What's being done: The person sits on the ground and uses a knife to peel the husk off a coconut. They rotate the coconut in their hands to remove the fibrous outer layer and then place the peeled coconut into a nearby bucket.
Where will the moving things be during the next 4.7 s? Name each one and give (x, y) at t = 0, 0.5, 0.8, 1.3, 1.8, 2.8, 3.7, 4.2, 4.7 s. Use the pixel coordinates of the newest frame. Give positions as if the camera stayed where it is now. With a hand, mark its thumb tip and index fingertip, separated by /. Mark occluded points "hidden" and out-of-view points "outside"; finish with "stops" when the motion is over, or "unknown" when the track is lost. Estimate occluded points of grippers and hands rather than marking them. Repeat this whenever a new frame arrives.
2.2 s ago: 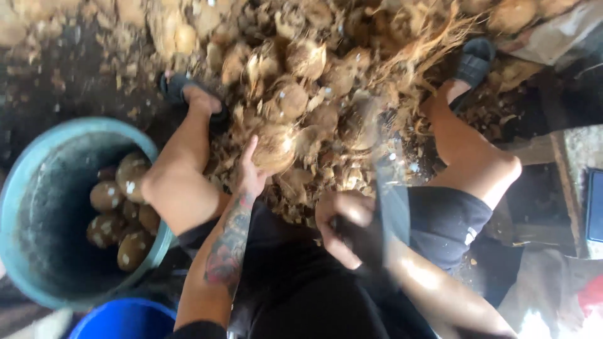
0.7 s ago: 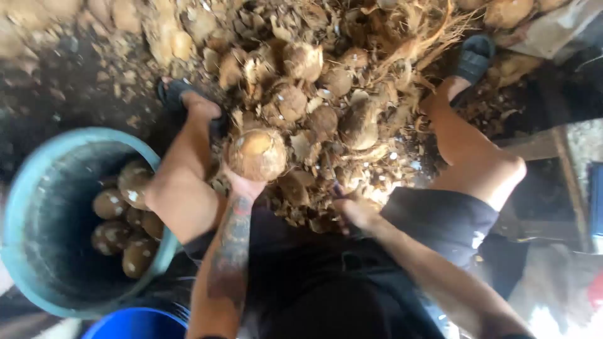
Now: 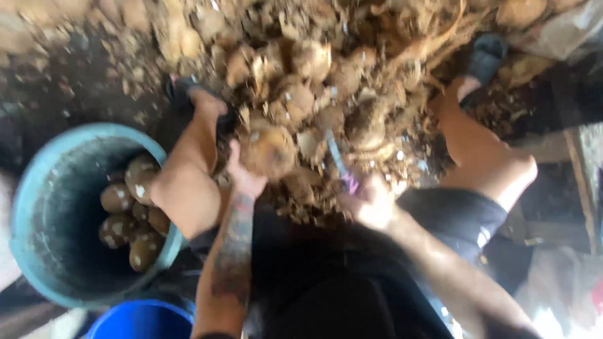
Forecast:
brown coconut: (267, 153) (275, 160) (275, 155) (275, 162) (269, 161) (268, 156) (279, 159) (275, 160) (271, 162)
machete with purple handle: (335, 155) (326, 165) (336, 177) (479, 190) (380, 130) (324, 164) (432, 221) (480, 190) (365, 148)
left hand: (236, 140)/(260, 137) (244, 145)/(267, 139) (249, 143)/(261, 145) (253, 142)/(267, 144) (248, 145)/(258, 139) (239, 146)/(256, 139) (260, 142)/(266, 146) (257, 141)/(264, 141) (243, 144)/(259, 137)
right hand: (341, 197)/(338, 200) (343, 212)/(345, 216) (326, 216)/(329, 217) (339, 197)/(337, 197) (342, 191)/(341, 195) (335, 208)/(347, 227) (329, 209)/(332, 211) (330, 201)/(330, 196) (346, 207)/(343, 211)

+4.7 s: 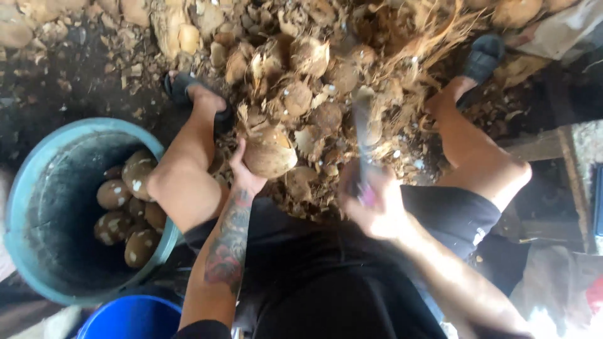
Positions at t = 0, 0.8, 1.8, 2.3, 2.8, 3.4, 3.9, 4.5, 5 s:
machete with purple handle: (363, 137) (316, 172) (433, 216) (419, 173) (346, 160) (359, 135) (327, 144) (323, 157) (307, 184)
left hand: (241, 135)/(257, 129) (250, 134)/(256, 130) (243, 134)/(259, 133) (240, 135)/(257, 128) (252, 133)/(264, 133) (253, 134)/(270, 134) (240, 134)/(257, 133) (260, 136)/(270, 139) (264, 136)/(265, 141)
right hand: (344, 195)/(341, 199) (328, 205)/(332, 211) (337, 211)/(333, 208) (328, 195)/(331, 195) (331, 208)/(331, 205) (336, 209)/(336, 211) (335, 201)/(338, 204) (329, 216)/(331, 213) (320, 225)/(327, 222)

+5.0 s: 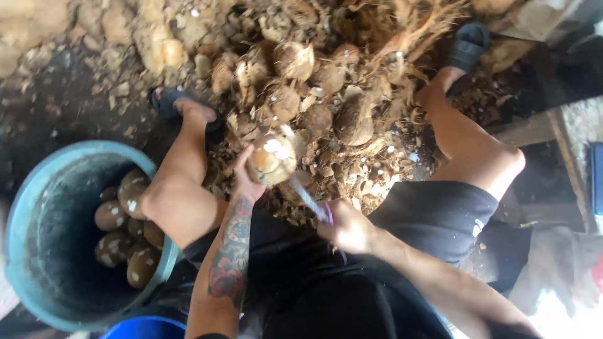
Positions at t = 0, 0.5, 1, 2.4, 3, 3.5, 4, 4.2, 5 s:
brown coconut: (271, 159) (265, 162) (270, 169) (261, 152) (262, 157) (265, 153) (265, 154) (267, 155) (273, 163)
machete with purple handle: (301, 190) (320, 163) (303, 179) (327, 162) (333, 155) (310, 166) (300, 157) (286, 172) (326, 169)
left hand: (257, 145)/(258, 149) (242, 136)/(255, 138) (262, 148)/(261, 146) (236, 145)/(245, 139) (238, 145)/(249, 139) (240, 145)/(252, 136) (243, 141)/(258, 137) (246, 143)/(258, 143) (249, 144)/(265, 142)
right hand: (318, 230)/(324, 227) (326, 206)/(333, 210) (326, 216)/(332, 214) (326, 202)/(329, 188) (326, 204)/(323, 201) (313, 209)/(315, 207) (313, 204)/(315, 194) (317, 209)/(316, 200) (330, 209)/(327, 203)

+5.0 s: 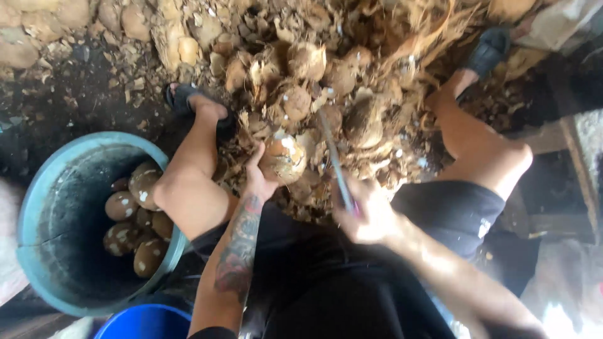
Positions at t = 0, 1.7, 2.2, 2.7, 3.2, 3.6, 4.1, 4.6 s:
brown coconut: (283, 159) (272, 158) (261, 148) (267, 153) (277, 155) (278, 151) (278, 157) (285, 161)
machete with purple handle: (336, 165) (354, 135) (342, 148) (328, 165) (331, 173) (315, 171) (320, 176) (398, 191)
left hand: (260, 139)/(275, 138) (252, 147)/(258, 140) (241, 147)/(244, 135) (243, 143)/(252, 133) (249, 138)/(270, 139) (259, 133)/(270, 137) (267, 137)/(268, 149) (265, 141)/(282, 142)
right hand: (339, 204)/(336, 198) (334, 194)/(338, 203) (342, 192)/(347, 212) (327, 199)/(334, 215) (322, 202)/(327, 202) (324, 207)/(329, 198) (329, 206)/(332, 199) (342, 211)/(367, 168)

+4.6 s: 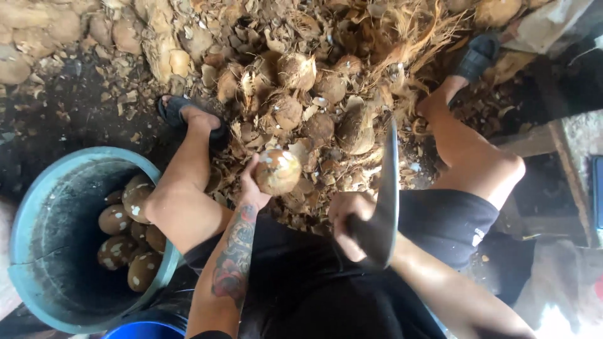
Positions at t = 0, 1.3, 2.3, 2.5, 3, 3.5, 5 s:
brown coconut: (277, 171) (265, 161) (266, 169) (275, 166) (273, 170) (271, 167) (270, 165)
machete with purple handle: (386, 202) (302, 185) (332, 160) (413, 223) (448, 173) (353, 159) (303, 179)
left hand: (256, 153)/(274, 152) (242, 152)/(260, 144) (239, 151)/(255, 144) (257, 151)/(264, 150) (260, 157)/(263, 153) (252, 152)/(262, 148) (258, 148)/(270, 149)
right hand: (332, 222)/(356, 180) (319, 217)/(321, 215) (322, 208)/(321, 207) (319, 224)/(323, 225) (330, 209)/(332, 210) (337, 205)/(333, 209) (324, 218)/(329, 209)

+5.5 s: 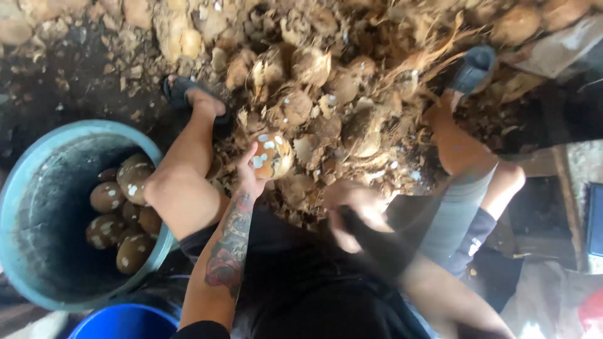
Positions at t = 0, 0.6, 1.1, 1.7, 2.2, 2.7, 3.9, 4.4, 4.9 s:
machete with purple handle: (438, 231) (340, 203) (394, 220) (375, 153) (339, 163) (321, 177) (333, 158) (318, 173) (336, 194)
left hand: (255, 137)/(266, 137) (257, 135)/(267, 139) (259, 138)/(270, 140) (240, 140)/(263, 128) (241, 140)/(261, 133) (241, 141)/(258, 131) (245, 141)/(259, 137) (245, 142)/(258, 138) (239, 131)/(257, 129)
right hand: (327, 207)/(332, 209) (326, 202)/(328, 203) (326, 226)/(326, 220) (347, 222)/(348, 220) (335, 197)/(339, 218) (322, 210)/(323, 215) (333, 204)/(335, 204) (320, 212)/(326, 222) (325, 211)/(329, 223)

